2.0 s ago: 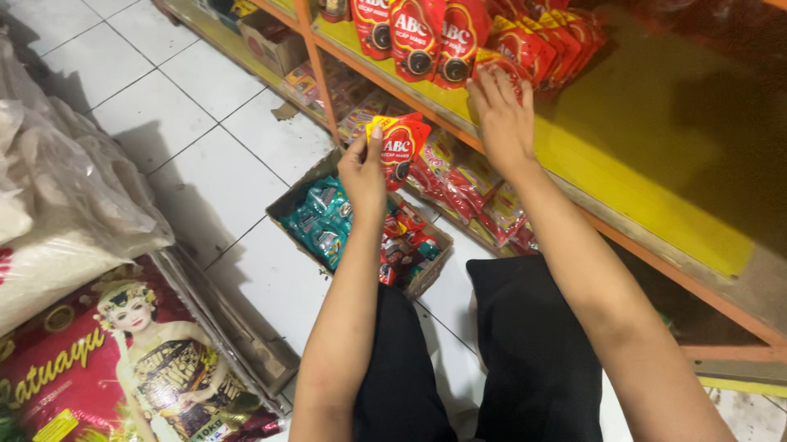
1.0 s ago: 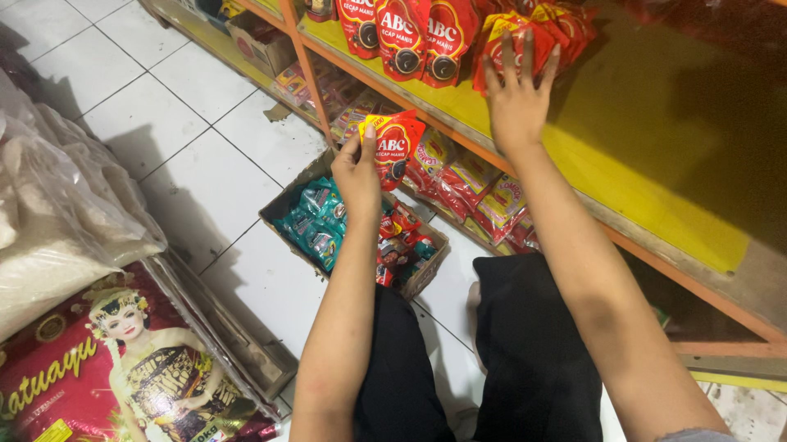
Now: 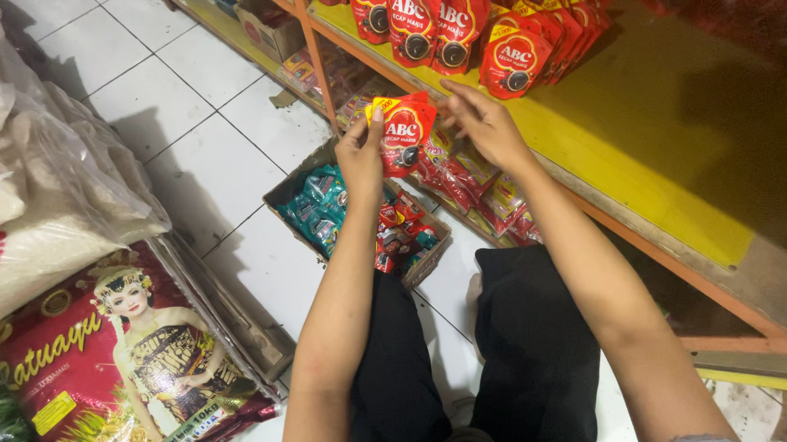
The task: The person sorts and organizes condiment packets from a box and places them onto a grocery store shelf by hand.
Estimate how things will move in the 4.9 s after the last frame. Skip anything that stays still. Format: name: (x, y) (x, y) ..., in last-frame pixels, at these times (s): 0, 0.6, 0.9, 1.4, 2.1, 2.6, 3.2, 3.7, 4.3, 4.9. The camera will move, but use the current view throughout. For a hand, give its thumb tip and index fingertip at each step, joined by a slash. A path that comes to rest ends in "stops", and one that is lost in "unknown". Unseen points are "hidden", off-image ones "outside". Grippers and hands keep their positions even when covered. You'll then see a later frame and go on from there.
red ABC soy sauce pouch: (402, 134) (470, 88) (490, 66) (489, 56) (489, 55) hidden hidden hidden hidden hidden
red ABC soy sauce pouch: hidden (401, 128) (408, 132) (412, 132) (425, 131) (496, 71) (500, 66) (502, 87) stops
left hand: (378, 112)/(387, 116) (381, 113)/(388, 108) (388, 113)/(396, 110) (394, 114)/(401, 114) (404, 110)/(412, 108) (417, 113)/(421, 100) (388, 147)/(386, 136) (321, 224)/(322, 212) (337, 229)/(327, 209) (332, 218)/(329, 212)
right hand: (452, 103)/(444, 86) (500, 80)/(490, 85) (476, 100)/(504, 75) (480, 87)/(524, 47) (467, 104)/(477, 85) (507, 80)/(507, 85) (501, 91)/(522, 73) (386, 208)/(391, 196) (381, 202)/(385, 207) (392, 194)/(402, 171)

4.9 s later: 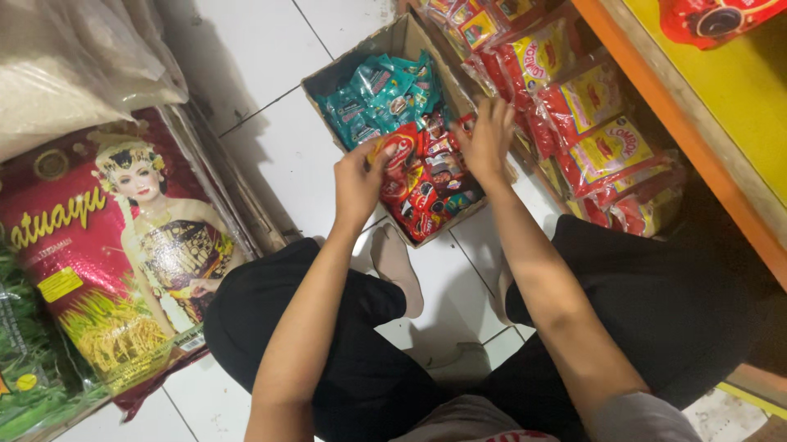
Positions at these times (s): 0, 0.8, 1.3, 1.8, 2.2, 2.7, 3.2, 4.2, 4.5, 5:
red ABC soy sauce pouch: (397, 153) (376, 134) (370, 126) hidden hidden hidden hidden hidden hidden hidden
red ABC soy sauce pouch: hidden (432, 128) (385, 122) (333, 125) (339, 119) (390, 143) hidden hidden hidden hidden
red ABC soy sauce pouch: hidden hidden hidden (402, 192) (408, 191) (421, 161) (383, 150) (374, 135) stops
left hand: (392, 147)/(387, 138) (370, 135)/(370, 126) (403, 155)/(383, 112) (320, 117)/(321, 110) (326, 114)/(328, 105) (386, 135)/(389, 127) (357, 135)/(352, 129) (346, 127)/(348, 124) (348, 127)/(348, 122) (340, 125)/(343, 122)
right hand: (455, 126)/(476, 101) (448, 121)/(442, 124) (408, 119)/(391, 137) (404, 167)/(410, 168) (414, 185)/(419, 174) (422, 141)/(420, 131) (425, 144)/(428, 141) (449, 162)/(445, 145) (426, 192)/(442, 174) (428, 198)/(436, 167)

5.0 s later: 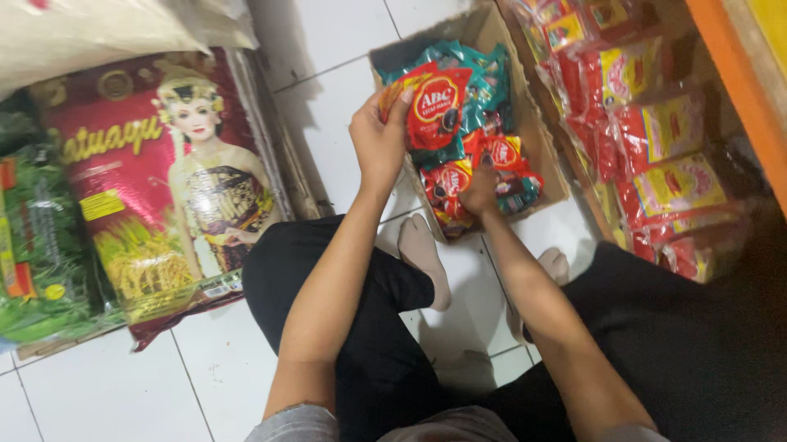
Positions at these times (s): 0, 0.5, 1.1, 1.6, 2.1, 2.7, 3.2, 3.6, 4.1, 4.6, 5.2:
red ABC soy sauce pouch: (435, 107) (391, 121) hidden hidden hidden hidden hidden hidden hidden (720, 108) (723, 118)
red ABC soy sauce pouch: (450, 184) (432, 181) (392, 182) (388, 170) (314, 149) (312, 136) (332, 137) (469, 133) outside outside outside
left hand: (407, 91)/(408, 90) (355, 109)/(355, 96) (350, 143)/(358, 129) (360, 142)/(361, 132) (277, 120)/(285, 115) (270, 113)/(280, 112) (285, 114)/(296, 109) (422, 86)/(424, 84) outside (733, 50)/(703, 64) (739, 62)/(711, 70)
right hand: (462, 191)/(478, 161) (460, 137)/(452, 131) (404, 112)/(411, 103) (399, 106)/(408, 99) (369, 183)/(345, 154) (385, 158)/(369, 149) (404, 163)/(395, 146) (528, 132)/(521, 114) outside outside outside

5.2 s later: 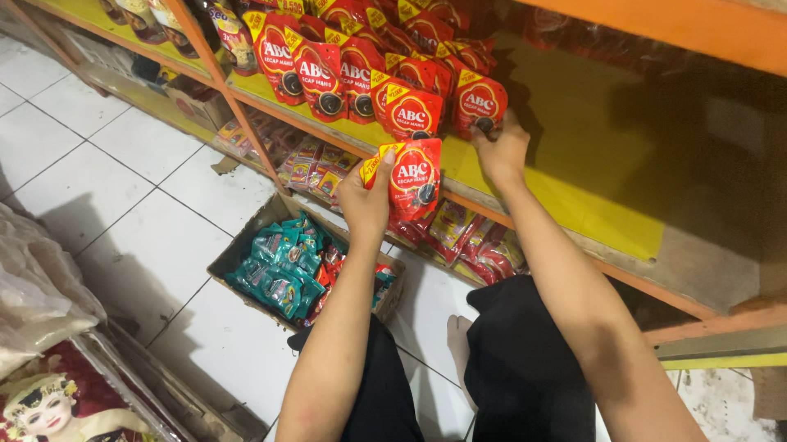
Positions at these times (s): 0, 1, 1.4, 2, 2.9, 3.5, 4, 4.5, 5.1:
red ABC soy sauce pouch: hidden hidden hidden hidden (398, 172) (411, 180) (416, 174) (471, 111) (502, 109)
red ABC soy sauce pouch: hidden (391, 186) (396, 186) (397, 185) (476, 112) (489, 109) (481, 102) hidden hidden
red ABC soy sauce pouch: (413, 178) (475, 113) (483, 106) (475, 111) hidden hidden hidden hidden hidden
red ABC soy sauce pouch: (480, 106) (489, 81) (489, 81) (489, 81) hidden hidden hidden hidden hidden
left hand: (389, 155)/(391, 161) (382, 154)/(387, 166) (388, 154)/(392, 165) (381, 152)/(391, 163) (370, 150)/(392, 162) (385, 157)/(404, 174) (391, 146)/(412, 161) (398, 146)/(402, 130) (388, 180)/(374, 159)
right hand: (472, 128)/(489, 113) (462, 132)/(505, 103) (469, 124)/(502, 107) (473, 123)/(483, 111) (490, 115)/(493, 117) (475, 125)/(498, 109) (461, 147)/(476, 132) (489, 120)/(481, 126) (527, 119)/(525, 120)

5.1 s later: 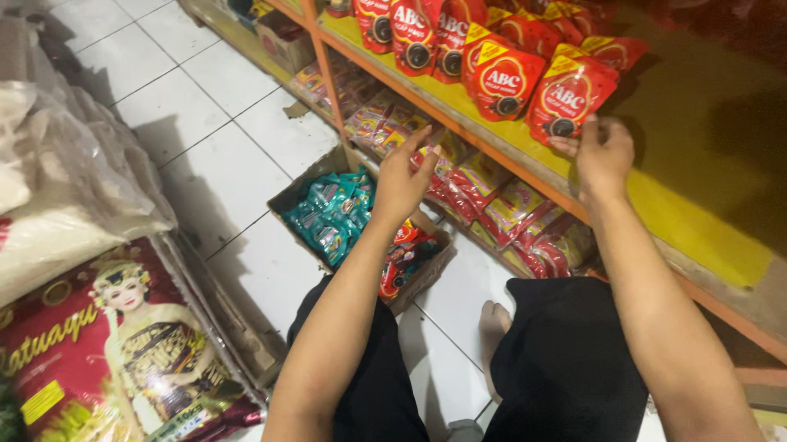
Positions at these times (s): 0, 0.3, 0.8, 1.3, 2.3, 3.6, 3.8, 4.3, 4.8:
red ABC soy sauce pouch: (568, 99) (545, 94) stops
red ABC soy sauce pouch: hidden hidden hidden hidden hidden (341, 225) (325, 223) (318, 225) (319, 226)
left hand: (437, 150)/(427, 127) (396, 179)/(382, 151) (322, 230)/(316, 214) (340, 236)/(329, 216) (301, 227)/(307, 226) (326, 217)/(325, 211) (310, 218)/(311, 214) (300, 219)/(302, 217) (298, 221)/(303, 219)
right hand: (594, 114)/(590, 116) (529, 127)/(540, 101) (388, 211)/(385, 202) (387, 238)/(386, 215) (378, 220)/(381, 216) (359, 201)/(358, 195) (377, 205)/(374, 201) (385, 237)/(371, 231) (385, 238)/(373, 231)

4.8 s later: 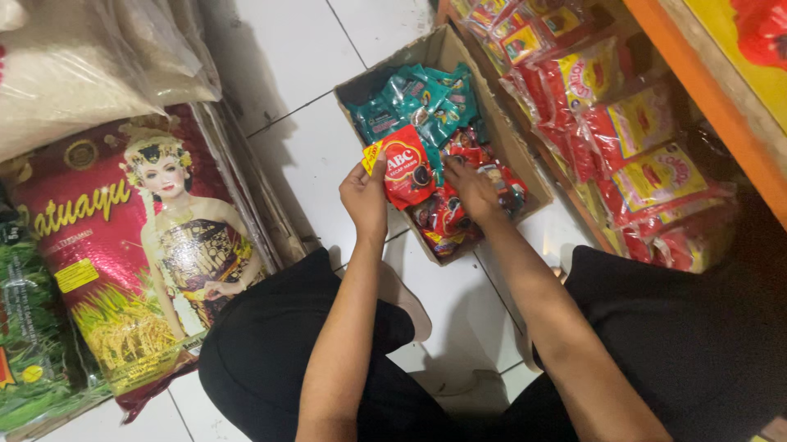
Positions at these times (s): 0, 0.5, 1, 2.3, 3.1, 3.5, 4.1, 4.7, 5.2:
red ABC soy sauce pouch: hidden hidden hidden hidden hidden hidden hidden (675, 107) (691, 123)
red ABC soy sauce pouch: (403, 166) (405, 165) (396, 160) hidden (678, 107) (677, 113) (669, 119) outside outside
red ABC soy sauce pouch: hidden hidden (462, 159) (782, 142) outside outside outside outside hidden
left hand: (380, 155)/(384, 151) (384, 156)/(387, 153) (374, 156)/(381, 153) (729, 95)/(727, 78) (676, 75)/(672, 66) (679, 84)/(673, 80) (669, 83)/(661, 77) (680, 66)/(674, 70) (691, 79)/(686, 85)
right hand: (459, 186)/(446, 174) (456, 181)/(451, 172) (469, 159)/(477, 147) outside/(774, 154) (759, 83)/outside (785, 83)/outside outside outside (766, 107)/outside

